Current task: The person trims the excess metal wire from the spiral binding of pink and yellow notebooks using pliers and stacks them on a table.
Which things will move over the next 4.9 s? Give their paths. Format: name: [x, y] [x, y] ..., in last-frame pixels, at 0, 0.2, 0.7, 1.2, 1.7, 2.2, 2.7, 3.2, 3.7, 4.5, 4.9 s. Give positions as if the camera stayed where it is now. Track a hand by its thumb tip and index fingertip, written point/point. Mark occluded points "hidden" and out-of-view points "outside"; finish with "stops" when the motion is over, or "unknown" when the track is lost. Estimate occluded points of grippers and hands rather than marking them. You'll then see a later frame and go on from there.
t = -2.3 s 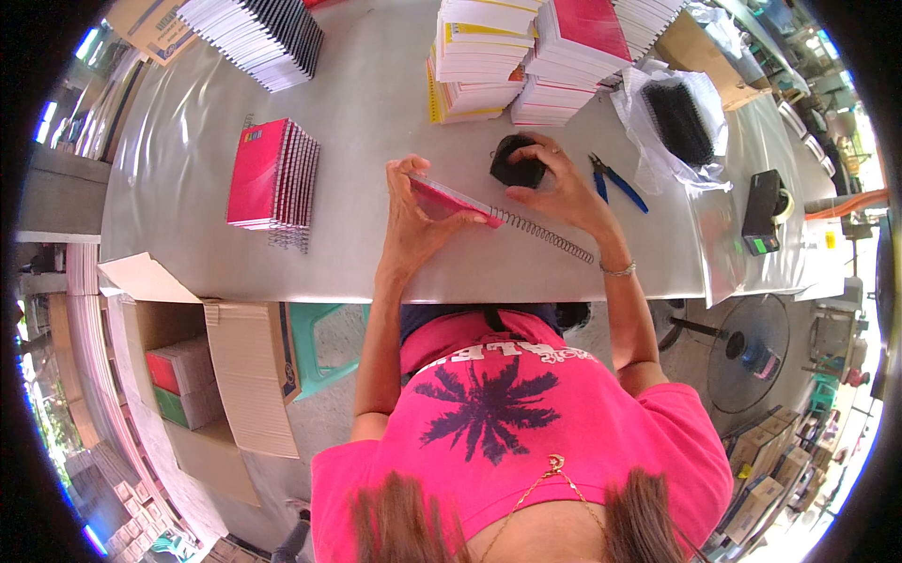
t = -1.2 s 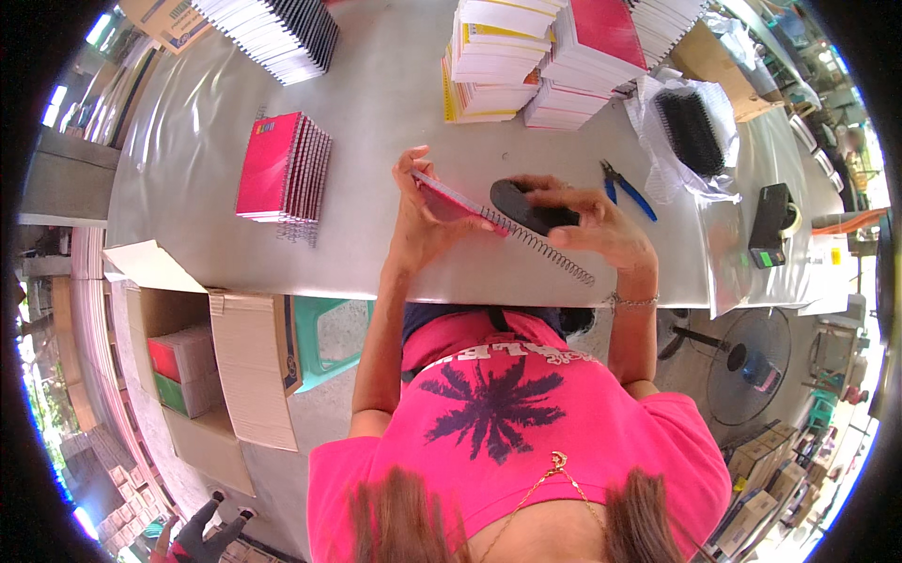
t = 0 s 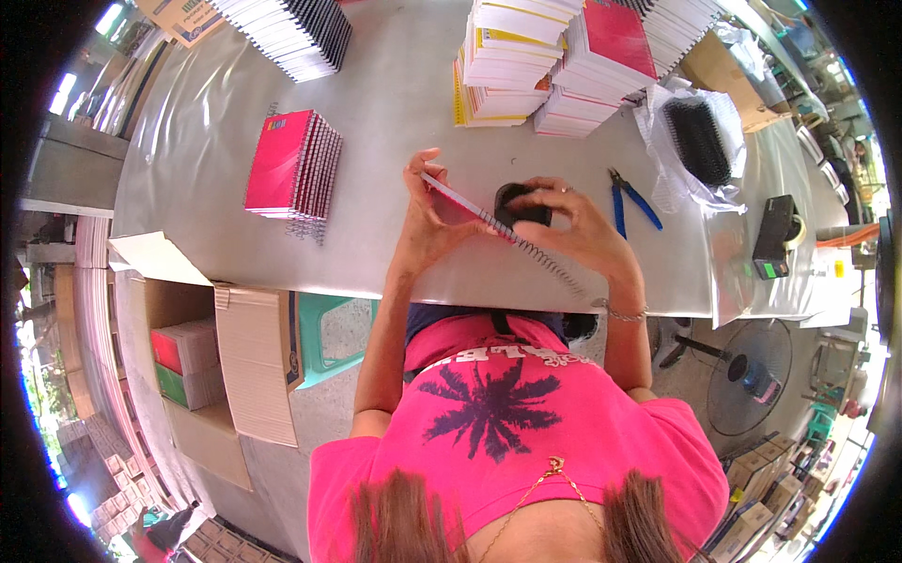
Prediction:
pink notebook: [458, 205] [461, 208] [476, 207] [476, 209] [487, 217] [498, 223] [487, 221] [485, 221] [477, 223] [455, 210] [447, 210]
black rubber pad: [521, 207] [526, 199] [537, 210] [521, 190] [537, 183] [551, 173] [551, 173] [551, 173] [551, 173] [509, 212] [496, 224]
black spiral coil: [528, 248] [532, 245] [546, 241] [540, 234] [547, 242] [540, 216] [554, 224] [554, 224] [515, 233] [522, 248] [501, 242]
left hand: [495, 231]/[431, 151] [495, 231]/[435, 152] [484, 217]/[448, 174] [480, 217]/[444, 173] [486, 220]/[462, 177] [500, 224]/[472, 197] [496, 223]/[471, 198] [497, 222]/[472, 199] [482, 230]/[464, 200] [472, 231]/[431, 153] [469, 233]/[437, 155]
right hand: [523, 232]/[514, 207] [520, 225]/[521, 193] [561, 216]/[535, 203] [513, 212]/[513, 199] [539, 195]/[541, 182] [509, 223]/[518, 209] [511, 217]/[517, 210] [504, 222]/[510, 215] [511, 226]/[521, 190] [519, 243]/[499, 213] [509, 246]/[489, 212]

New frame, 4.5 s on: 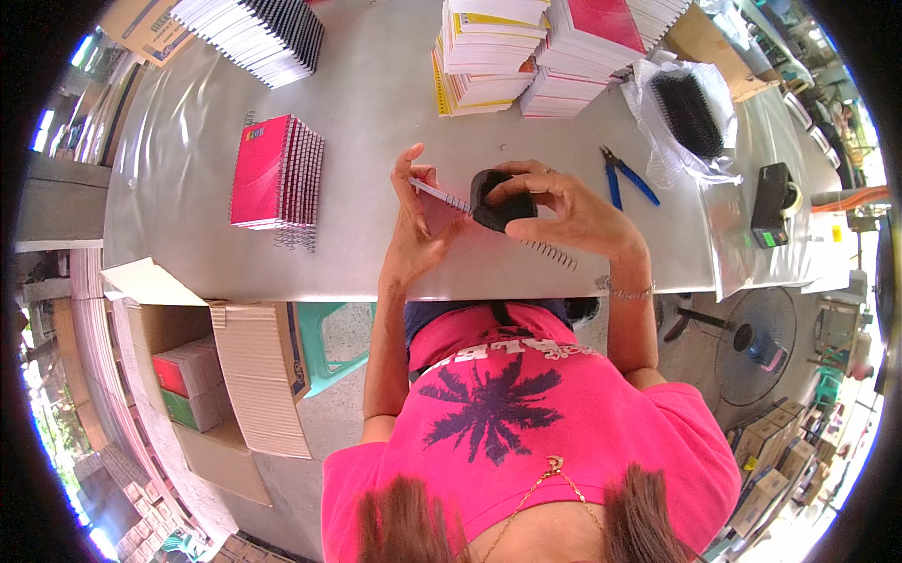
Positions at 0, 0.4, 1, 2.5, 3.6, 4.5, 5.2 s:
pink notebook: [445, 204] [437, 205] [479, 200] [485, 195] [477, 172] [218, 167] [254, 176]
black rubber pad: [502, 201] [489, 215] [507, 156] [538, 154] stops
blue-handled pliers: [620, 172] [620, 172] [620, 172] [514, 194] [468, 232] [621, 170] [623, 180]
black spiral coil: [519, 236] [496, 232] [490, 196] [485, 172] [472, 161] [189, 161] [231, 171]
left hand: [465, 223]/[415, 147] [463, 226]/[422, 149] [477, 206]/[435, 158] [459, 193]/[456, 185] [427, 207]/[431, 176] [199, 198]/[194, 194] [228, 207]/[232, 207]
right hand: [516, 233]/[492, 204] [505, 237]/[482, 203] [505, 180]/[506, 141] [506, 222]/[513, 172] [472, 267]/[478, 199] [604, 186]/[630, 157] [613, 172]/[635, 149]

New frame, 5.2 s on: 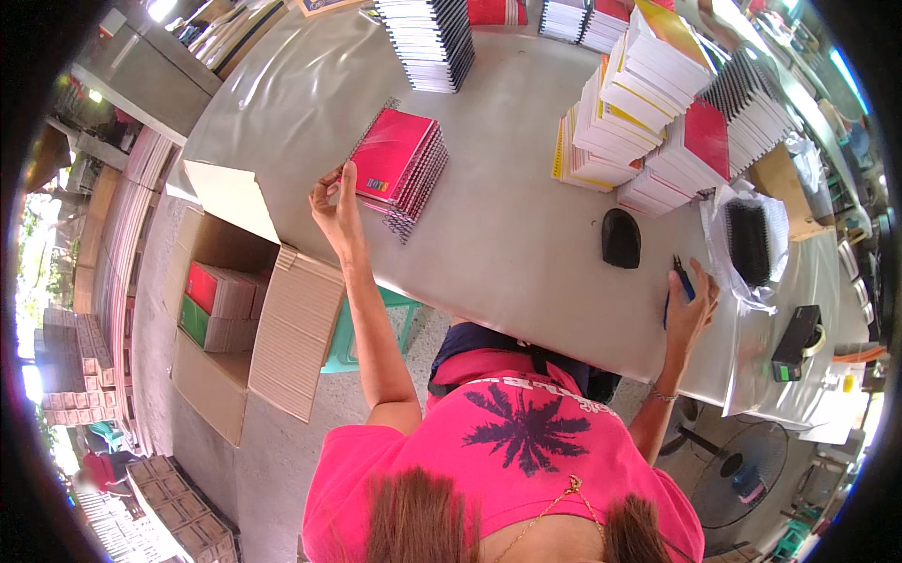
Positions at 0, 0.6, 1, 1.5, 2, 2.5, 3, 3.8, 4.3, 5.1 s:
pink notebook: [708, 137] [708, 137] [708, 137] [714, 238] [575, 253] [571, 255] [564, 252] [560, 249] [563, 249] [556, 252]
black spiral coil: hidden hidden hidden hidden hidden [748, 246] [636, 269] [628, 272] [634, 274] [626, 273]
left hand: [347, 166]/[347, 168] [342, 172]/[330, 168] [397, 164]/[388, 157] [651, 223]/[676, 196] [554, 241]/[573, 235] [592, 275]/[575, 247] [591, 268]/[578, 247] [588, 266]/[578, 248] [582, 258]/[584, 243] [578, 263]/[584, 248]
right hand: [674, 276]/[698, 262] [719, 147]/[721, 141] [719, 155]/[730, 140] [704, 242]/[746, 182] [742, 239]/[753, 234] [744, 240]/[744, 228] [620, 272]/[620, 252] [615, 271]/[615, 264] [606, 262]/[612, 252] [600, 268]/[608, 253]

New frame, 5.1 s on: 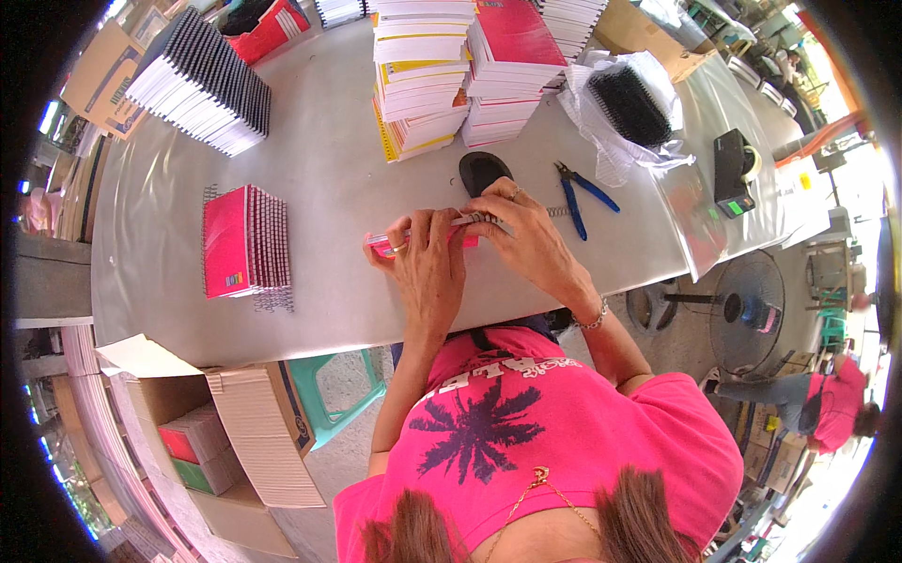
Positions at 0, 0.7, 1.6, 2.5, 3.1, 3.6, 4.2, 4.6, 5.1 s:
black rubber pad: [485, 173] [485, 173] [485, 173] [484, 206] [489, 243] [480, 234] [465, 234] [452, 245] [454, 216]
black spiral coil: [507, 215] [497, 226] [498, 236] [512, 237] [509, 261] [496, 255] [480, 256] [466, 259] [455, 236]
left hand: [456, 233]/[452, 215] [460, 235]/[455, 217] [450, 242]/[408, 218] [452, 247]/[395, 217] [449, 245]/[395, 215] [451, 246]/[395, 217] [448, 249]/[399, 215] [451, 255]/[394, 212] [436, 235]/[395, 206]
right hand: [479, 227]/[477, 208] [480, 232]/[473, 213] [471, 241]/[476, 221] [500, 233]/[480, 212] [508, 272]/[479, 236] [495, 256]/[473, 232] [477, 263]/[455, 230] [475, 282]/[449, 244] [461, 231]/[448, 207]

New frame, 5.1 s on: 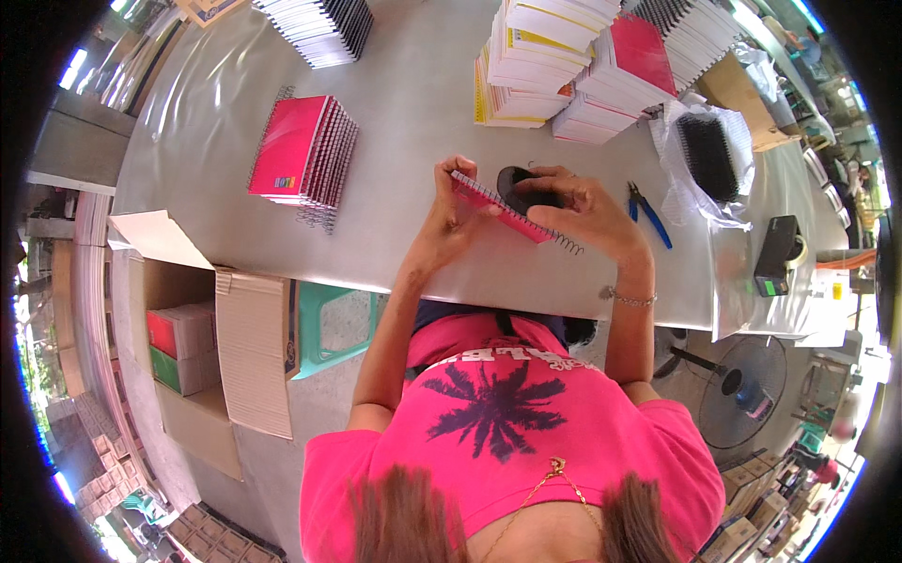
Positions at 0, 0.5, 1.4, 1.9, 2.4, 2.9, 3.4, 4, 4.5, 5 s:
pink notebook: [499, 210] [532, 200] [541, 201] [538, 205] [277, 105] [264, 140] [292, 145] [296, 138] stops
pink notebook: [641, 52] [641, 52] [641, 52] [641, 52] [641, 52] [641, 52] [641, 52] [641, 52] [647, 51] [672, 191]
black rubber pad: [528, 194] [568, 171] [568, 171] [568, 171] [594, 188] [579, 192] stops
blue-handled pliers: [643, 208] [639, 209] [505, 230] [510, 256] [617, 221] [633, 225] [640, 224] [641, 233] stops
black spiral coil: [519, 214] [541, 190] [540, 189] [537, 186] [255, 76] [287, 126] hidden hidden hidden hidden
left hand: [500, 207]/[469, 166] [495, 194]/[486, 177] [483, 201]/[495, 184] [477, 211]/[493, 188] [218, 130]/[216, 107] [283, 70]/[315, 70] [312, 98]/[305, 81] [305, 102]/[301, 81] [397, 92]/[391, 46] [606, 150]/[637, 125]
right hand: [530, 211]/[521, 184] [627, 225]/[650, 203] [502, 265]/[507, 215] [531, 252]/[500, 231] [617, 235]/[627, 206] [630, 236]/[640, 213] [651, 218]/[652, 211] [695, 99]/[677, 86] [658, 64]/[646, 69] [647, 179]/[646, 151]

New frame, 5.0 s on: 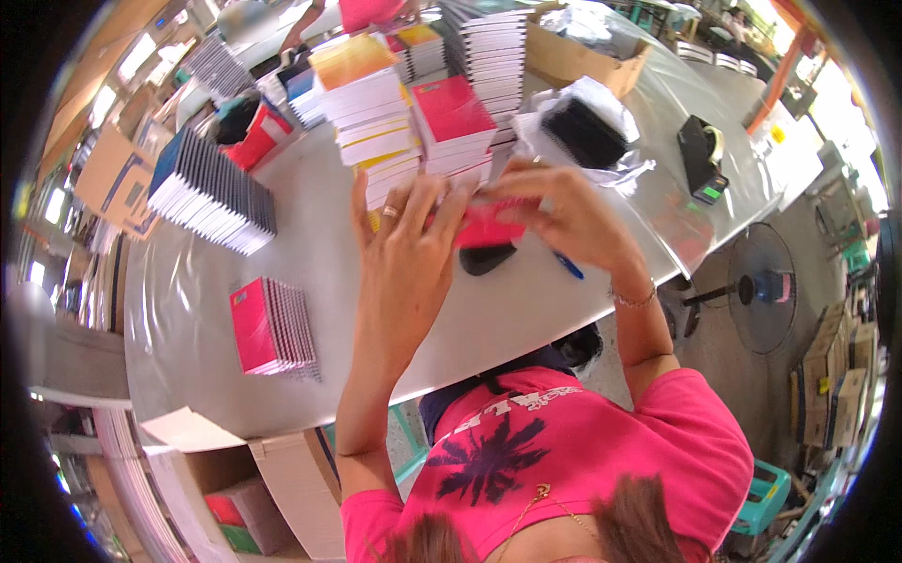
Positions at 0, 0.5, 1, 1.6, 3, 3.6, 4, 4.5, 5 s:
pink notebook: [493, 222] [448, 294] [444, 293] [444, 295] [437, 306] [440, 302] [439, 300] [447, 296] [450, 296]
left hand: [453, 218]/[463, 183] [414, 299]/[417, 285] [460, 295]/[430, 281] [456, 283]/[431, 286] [432, 297]/[423, 286] [439, 294]/[427, 287] [436, 291]/[427, 285] [439, 286]/[431, 274] [450, 282]/[434, 271]
right hand: [506, 212]/[492, 191] [559, 144]/[562, 131] [569, 134]/[568, 127] [489, 277]/[477, 269] [458, 292]/[455, 292] [457, 295]/[453, 292] [455, 295]/[454, 290] [455, 289]/[457, 277] [452, 285]/[456, 278]

